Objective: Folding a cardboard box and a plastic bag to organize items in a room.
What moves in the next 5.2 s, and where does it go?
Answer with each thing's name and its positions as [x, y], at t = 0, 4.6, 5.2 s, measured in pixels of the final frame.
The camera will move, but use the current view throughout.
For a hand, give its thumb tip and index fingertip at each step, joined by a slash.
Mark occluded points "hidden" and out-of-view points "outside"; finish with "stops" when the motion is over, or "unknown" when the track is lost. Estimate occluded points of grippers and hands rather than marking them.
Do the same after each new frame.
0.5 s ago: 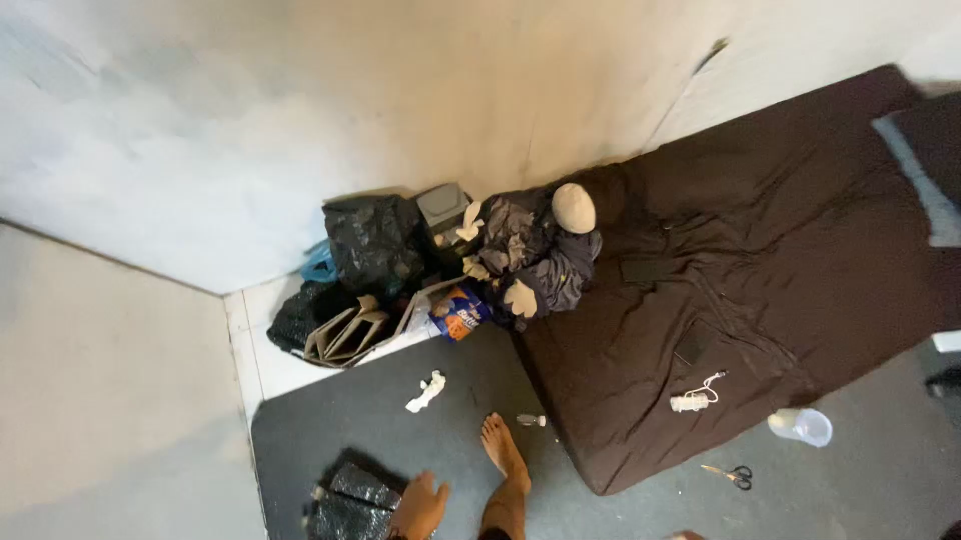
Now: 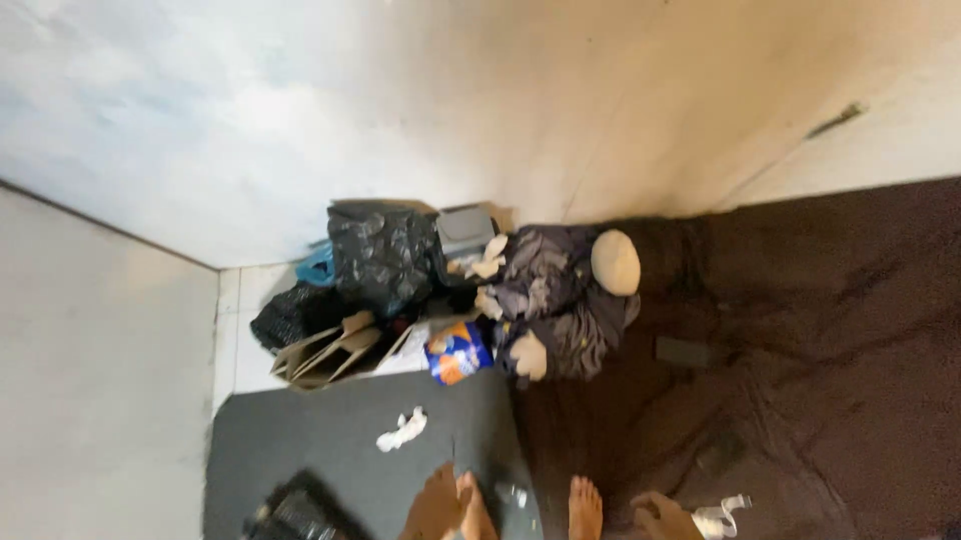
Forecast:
blue butter cookie tub: [456, 353] [451, 383] [460, 382]
left hand: [468, 484]/[447, 467] [498, 364]/[458, 351] [463, 399]/[438, 396]
right hand: [636, 497]/[632, 495] [692, 263]/[707, 257] [641, 269]/[638, 277]

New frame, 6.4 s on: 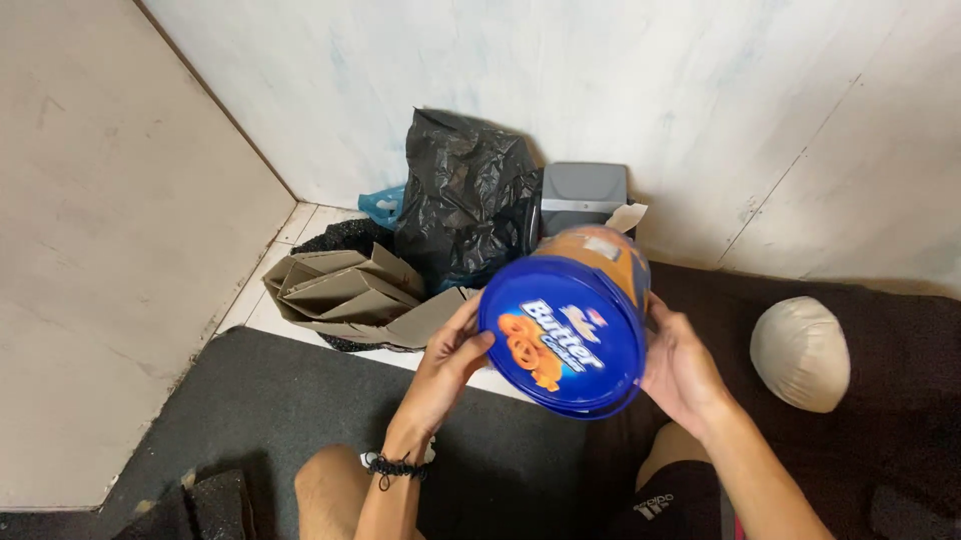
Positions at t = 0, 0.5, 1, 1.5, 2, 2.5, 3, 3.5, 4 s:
blue butter cookie tub: [568, 324] [597, 312] [583, 297] [561, 352] [643, 340] [522, 358] [519, 451] stops
left hand: [488, 335]/[494, 290] [506, 349]/[518, 304] [473, 327]/[487, 304] [478, 311]/[486, 278] [505, 320]/[508, 284] [438, 342]/[482, 322] [491, 450]/[479, 426] [381, 350]/[341, 301] [375, 344]/[372, 237]
right hand: [650, 313]/[620, 292] [699, 276]/[644, 249] [644, 348]/[652, 231] [660, 352]/[612, 282] [706, 327]/[642, 314] [553, 421]/[584, 287] [556, 447]/[561, 417] [548, 451]/[556, 433] [548, 454]/[560, 436]

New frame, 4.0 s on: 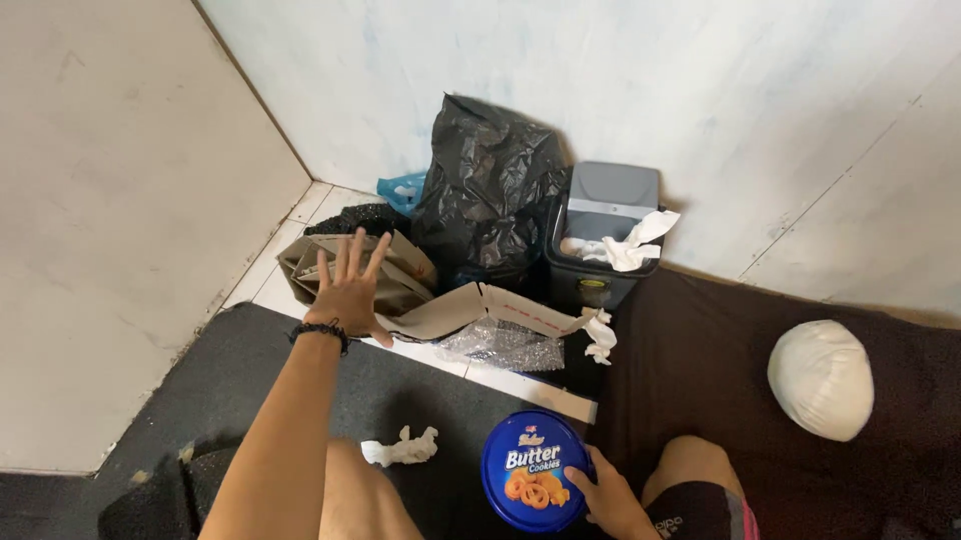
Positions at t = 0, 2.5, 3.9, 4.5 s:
blue butter cookie tub: [536, 469] [538, 458] [558, 510] [558, 510]
flattened Joyko cardboard box: [387, 285] hidden [484, 263] [504, 253]
right hand: [569, 468]/[579, 448] [572, 459]/[579, 441] [585, 237]/[606, 224] [551, 267]/[555, 248]

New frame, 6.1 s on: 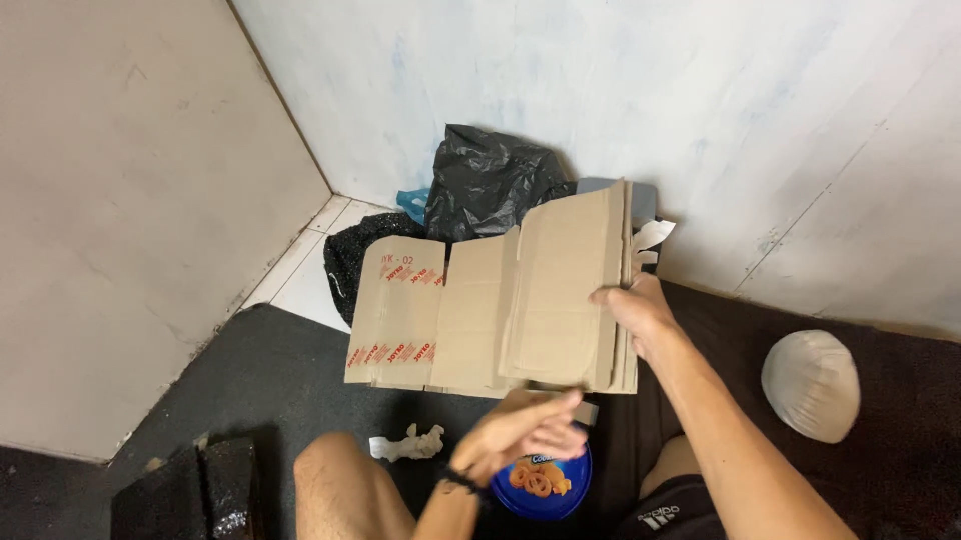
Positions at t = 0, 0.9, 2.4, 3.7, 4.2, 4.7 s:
flattened Joyko cardboard box: [533, 295] [529, 209] [400, 202] [498, 231] [479, 229] [582, 151]
left hand: [564, 393]/[563, 410] [483, 284]/[476, 269] [360, 242]/[335, 226] [494, 327]/[466, 276] [385, 320]/[389, 300] [467, 367]/[459, 319]
right hand: [595, 298]/[597, 283] [580, 238]/[573, 225] [630, 283]/[580, 258] [524, 274]/[476, 266] [614, 307]/[578, 276] [443, 244]/[448, 212]

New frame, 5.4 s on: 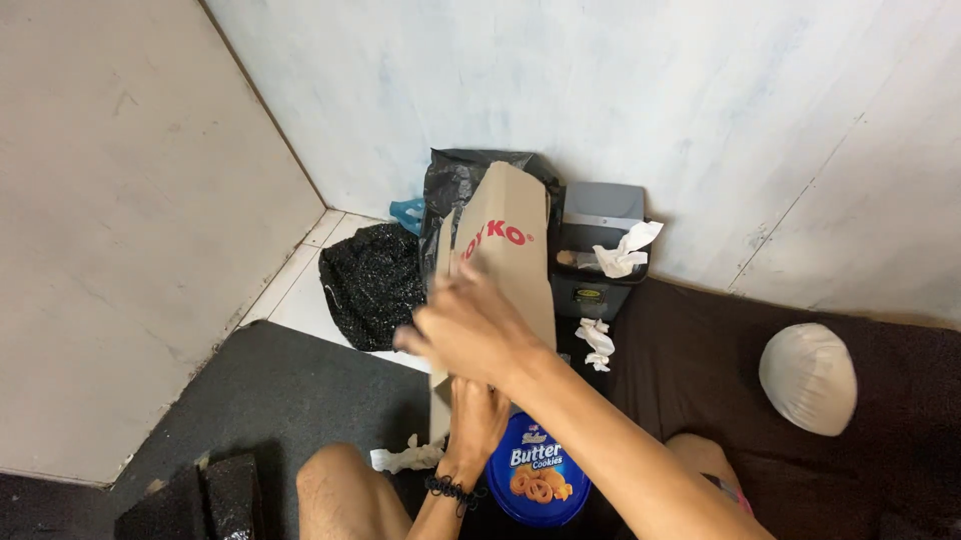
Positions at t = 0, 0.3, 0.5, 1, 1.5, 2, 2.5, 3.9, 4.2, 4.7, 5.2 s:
flattened Joyko cardboard box: [499, 270] [493, 280] [497, 273] [493, 271] [461, 256] [405, 189] [438, 221] [524, 248] [529, 265] [513, 339] [533, 341]
left hand: [503, 375]/[507, 367] [493, 365]/[490, 315] [495, 369]/[491, 324] [505, 370]/[497, 354] [458, 327]/[439, 267] [410, 254]/[403, 248] [379, 269]/[376, 260] [489, 346]/[490, 323] [491, 358]/[491, 334] [496, 369]/[496, 340] [493, 343]/[461, 297]
right hand: [426, 364]/[449, 339] [476, 258]/[541, 200] [487, 268]/[503, 253] [512, 281]/[520, 261] [501, 235]/[503, 239] [484, 348]/[440, 365] [565, 286]/[528, 270] [511, 339]/[527, 177] [534, 350]/[527, 175] [555, 378]/[519, 294] [543, 354]/[550, 325]

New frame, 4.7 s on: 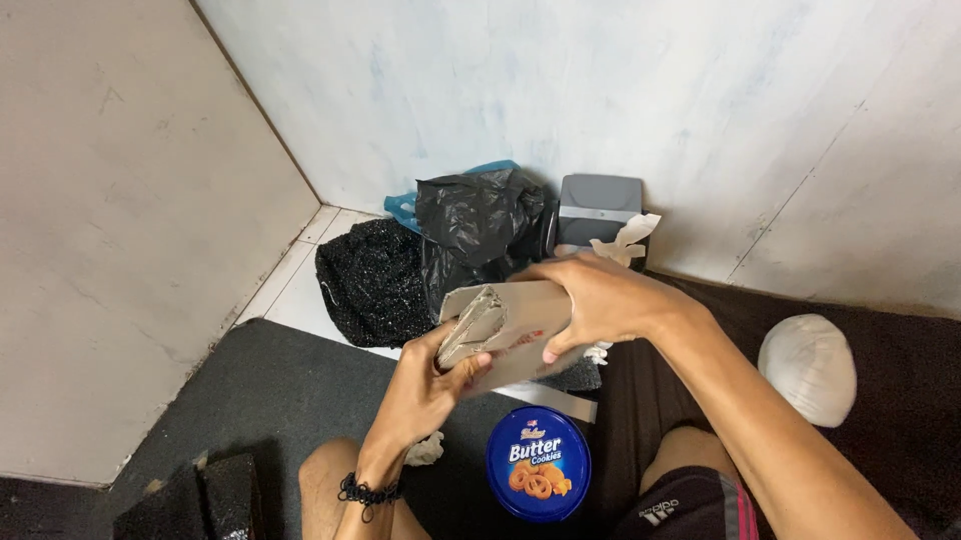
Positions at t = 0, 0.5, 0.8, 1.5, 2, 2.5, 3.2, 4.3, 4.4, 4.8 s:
flattened Joyko cardboard box: [508, 330] [527, 334] [516, 316] [475, 332] [477, 282] [420, 298] [119, 495] outside outside outside
black plastic bag: [479, 225] [479, 225] [479, 225] [479, 225] [479, 225] [479, 225] [479, 225] [479, 225] [479, 225] [463, 269]
left hand: [491, 360]/[491, 332] [488, 335]/[457, 289] [485, 306]/[379, 256] [445, 364]/[442, 339] [376, 358]/[438, 334] [434, 375]/[429, 360] outside/[204, 528] outside [264, 484]/[207, 504] [462, 304]/[430, 275]
right hand: [550, 369]/[514, 286] [538, 346]/[545, 318] [545, 310]/[551, 285] [526, 339]/[520, 313] [522, 318]/[516, 309] [464, 327]/[467, 312] [232, 480]/[253, 456] [464, 320]/[469, 314] [522, 274]/[522, 267] [531, 204]/[521, 193]

